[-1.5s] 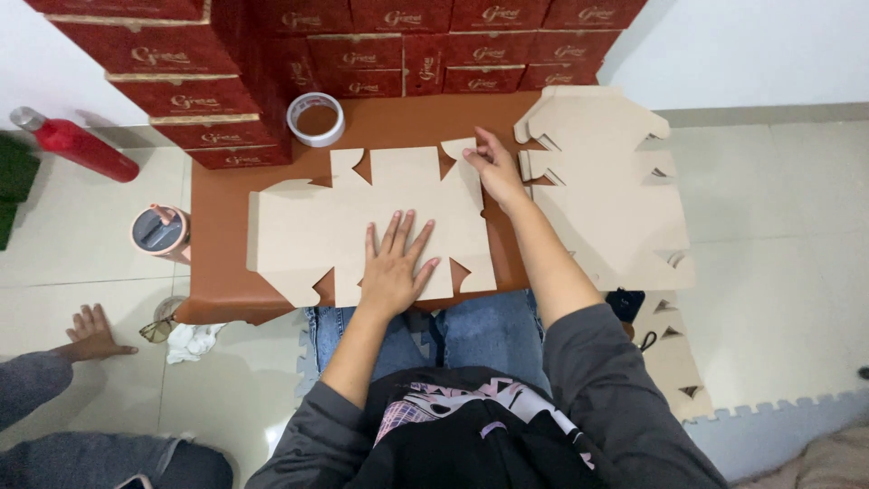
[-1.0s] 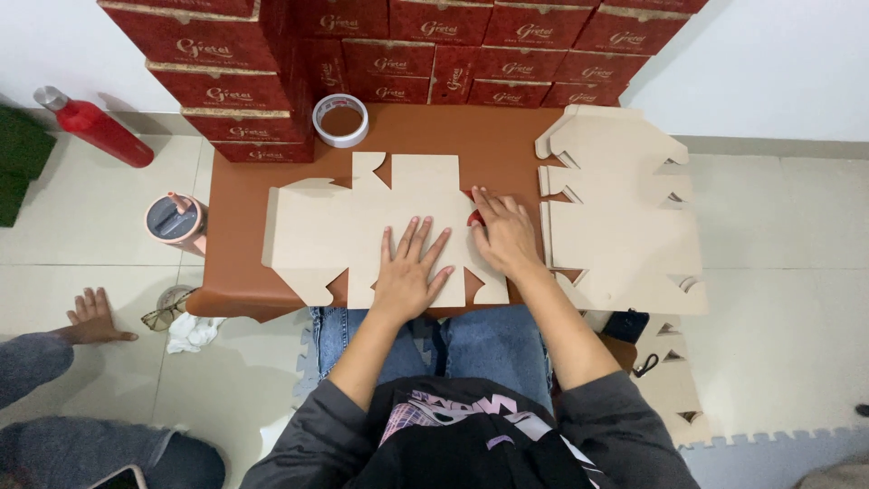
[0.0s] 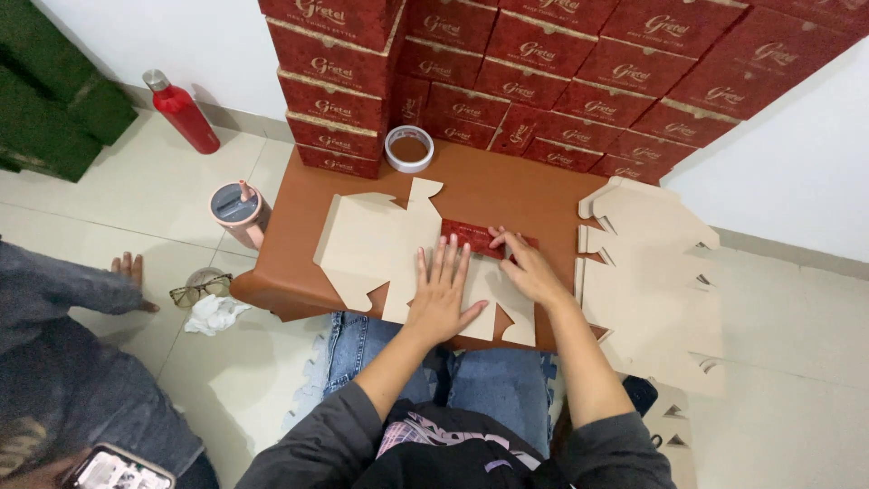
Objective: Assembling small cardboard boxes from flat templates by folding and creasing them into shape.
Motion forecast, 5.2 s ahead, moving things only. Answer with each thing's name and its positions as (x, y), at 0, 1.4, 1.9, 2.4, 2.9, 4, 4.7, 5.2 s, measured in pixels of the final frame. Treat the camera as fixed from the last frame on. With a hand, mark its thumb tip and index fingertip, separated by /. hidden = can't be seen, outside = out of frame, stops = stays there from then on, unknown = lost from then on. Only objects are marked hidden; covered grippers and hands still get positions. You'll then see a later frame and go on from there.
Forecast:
red and tan cardboard box template: (432, 262) (422, 261) (423, 260) (434, 261) (449, 264) (462, 265) (455, 260) (457, 257)
left hand: (488, 302)/(470, 245) (487, 306)/(470, 263) (486, 304)/(478, 263) (337, 256)/(301, 246) (371, 266)/(348, 239) (449, 246)/(426, 210) (343, 296)/(304, 264) (450, 321)/(457, 313)
right hand: (500, 267)/(491, 251) (414, 234)/(414, 217) (460, 215)/(480, 182) (396, 291)/(407, 209) (391, 288)/(399, 204) (464, 252)/(475, 225) (524, 287)/(497, 262) (538, 345)/(529, 325)

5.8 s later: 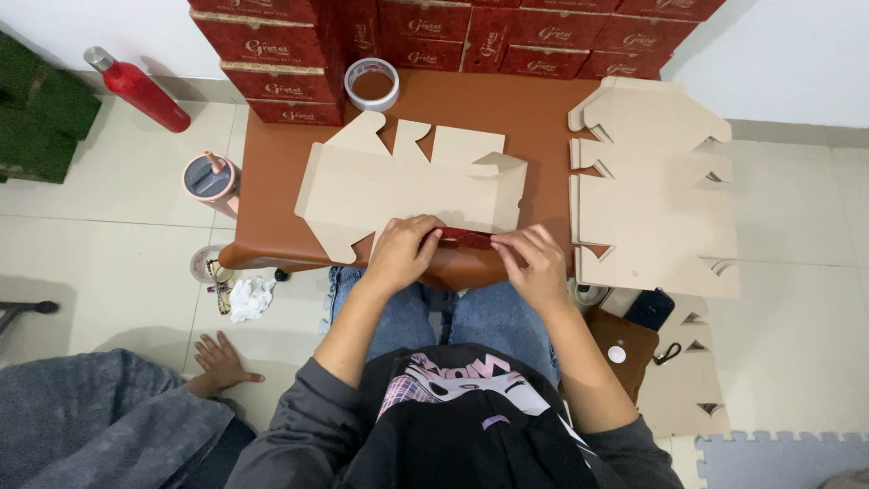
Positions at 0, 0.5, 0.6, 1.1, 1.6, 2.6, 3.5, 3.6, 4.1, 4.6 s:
red and tan cardboard box template: (424, 194) (416, 196) (417, 193) (461, 185) (452, 194) (450, 190) (444, 187) stops
left hand: (438, 233)/(446, 230) (450, 252)/(454, 246) (451, 252)/(453, 250) (410, 231)/(422, 227) (439, 287)/(450, 288) (435, 267)/(442, 254) (433, 260)/(437, 249) stops
right hand: (496, 244)/(492, 242) (499, 194)/(489, 178) (484, 180)/(480, 149) (557, 242)/(550, 236) (511, 273)/(490, 254) (455, 249)/(447, 251) (498, 229)/(490, 230) (485, 231)/(477, 232) (496, 227)/(492, 234) (452, 241)/(447, 243)

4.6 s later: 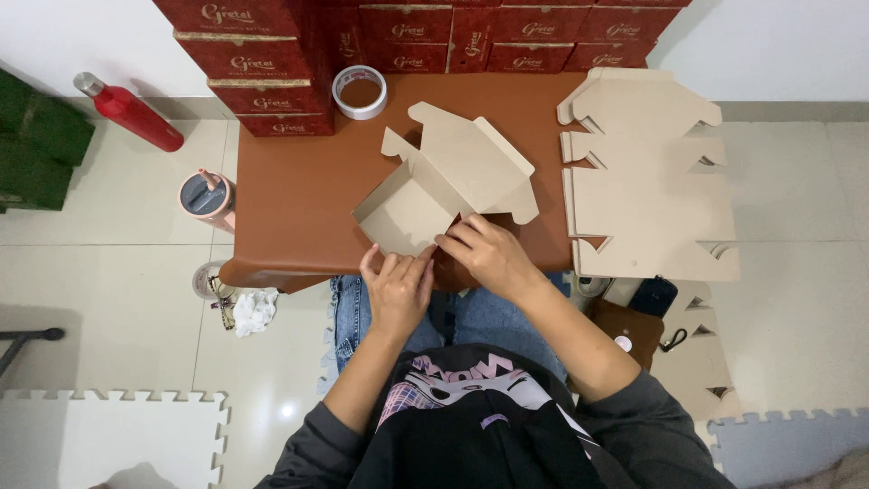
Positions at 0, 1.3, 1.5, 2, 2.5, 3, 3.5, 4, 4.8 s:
red and tan cardboard box template: (434, 187) (436, 190) (437, 192) (435, 185) (452, 187) (449, 189) (448, 186) (449, 184) (461, 200)
left hand: (428, 263)/(432, 250) (435, 264)/(437, 258) (437, 268)/(440, 261) (381, 258)/(403, 236) (394, 219)/(410, 205) (416, 226)/(413, 226) (428, 230)/(427, 222) (432, 231)/(438, 234) (363, 141)/(377, 151)
right hand: (449, 243)/(445, 244) (447, 251)/(445, 251) (445, 253)/(443, 254) (441, 256)/(440, 228) (445, 258)/(453, 245) (451, 246)/(450, 243) (450, 249)/(449, 246) (450, 250)/(449, 249) (569, 132)/(551, 143)

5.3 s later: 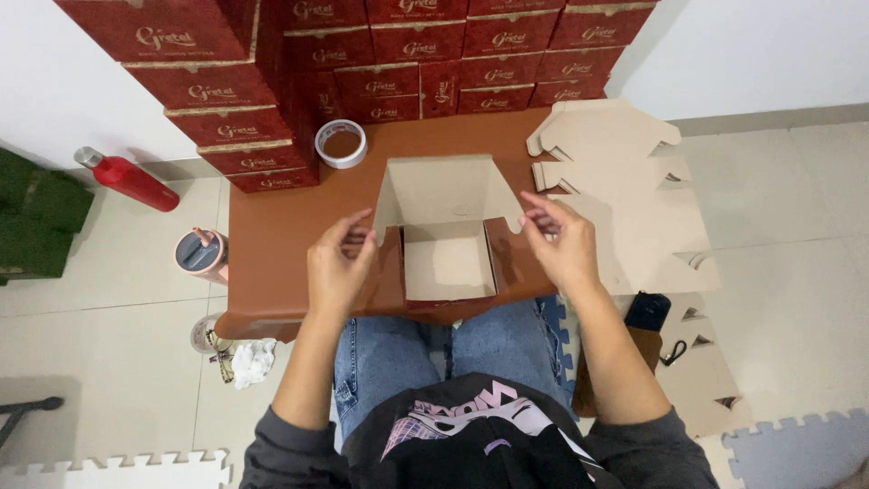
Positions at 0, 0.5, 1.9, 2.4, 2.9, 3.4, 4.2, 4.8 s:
red and tan cardboard box template: (447, 231) (448, 258) (444, 264) (446, 261) (447, 264) (446, 265) (445, 264) (430, 252)
left hand: (375, 237)/(371, 212) (395, 286)/(386, 251) (411, 316)/(415, 273) (410, 303)/(419, 288) (410, 303)/(417, 292) (407, 303)/(419, 296) (412, 306)/(424, 301) (450, 325)/(386, 242)
right hand: (523, 221)/(524, 192) (495, 277)/(504, 256) (492, 301)/(480, 273) (491, 296)/(474, 283) (499, 305)/(482, 290) (496, 302)/(480, 299) (495, 308)/(479, 300) (457, 289)/(445, 276)

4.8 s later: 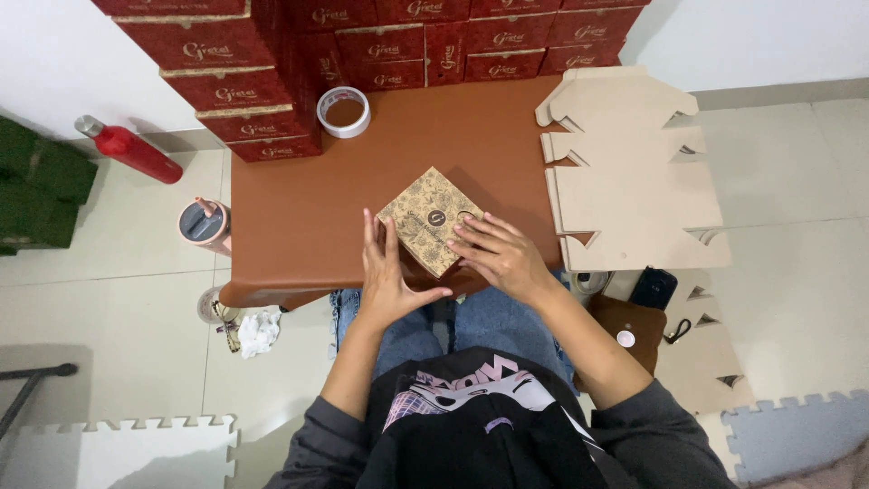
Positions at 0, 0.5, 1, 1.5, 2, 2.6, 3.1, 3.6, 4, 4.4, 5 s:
red and tan cardboard box template: (433, 221) (435, 221) (438, 221) (438, 219) (438, 220) (435, 219) (449, 219) (454, 219) (439, 211) (435, 214) (430, 215)
left hand: (453, 296)/(388, 211) (447, 282)/(403, 206) (460, 281)/(385, 216) (459, 281)/(388, 215) (461, 281)/(390, 217) (462, 281)/(399, 216) (434, 270)/(396, 217) (440, 257)/(396, 188) (471, 280)/(379, 212) (453, 269)/(378, 187) (451, 278)/(375, 192)
right hand: (460, 259)/(448, 246) (456, 258)/(447, 247) (451, 275)/(442, 263) (451, 274)/(443, 266) (448, 276)/(442, 262) (446, 282)/(436, 260) (497, 251)/(499, 219) (502, 226)/(495, 215) (484, 218)/(487, 210) (484, 221)/(488, 205) (480, 232)/(475, 216)

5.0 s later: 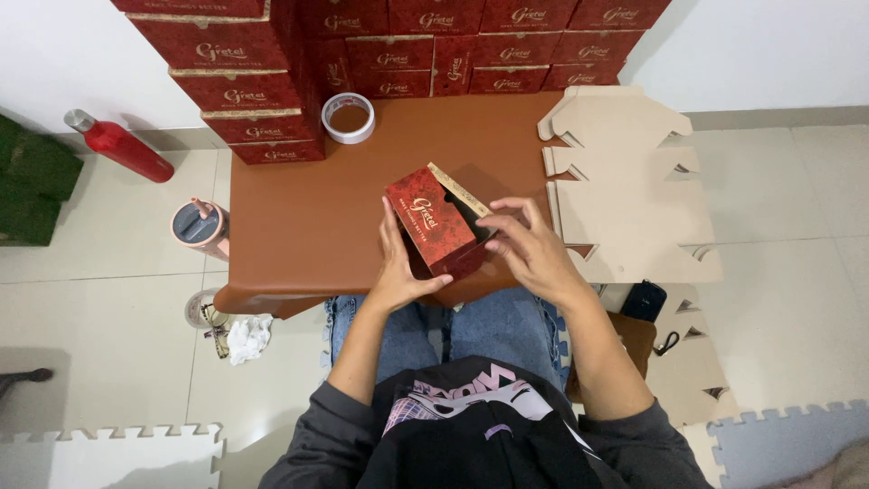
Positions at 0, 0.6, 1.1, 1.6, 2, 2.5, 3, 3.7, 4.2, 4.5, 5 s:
left hand: (455, 285)/(381, 197) (461, 294)/(396, 202) (461, 299)/(403, 203) (458, 300)/(404, 202) (459, 299)/(407, 200) (459, 297)/(396, 201) (465, 299)/(395, 203) (461, 281)/(369, 209) (428, 258)/(388, 211) (421, 249)/(416, 232) (417, 248)/(415, 233)
right hand: (488, 240)/(482, 224) (483, 255)/(489, 247) (479, 274)/(493, 267) (473, 278)/(487, 271) (467, 281)/(480, 270) (471, 272)/(483, 253) (479, 263)/(489, 213) (491, 234)/(490, 212) (501, 242)/(491, 214) (491, 240)/(482, 234) (489, 236)/(482, 233)

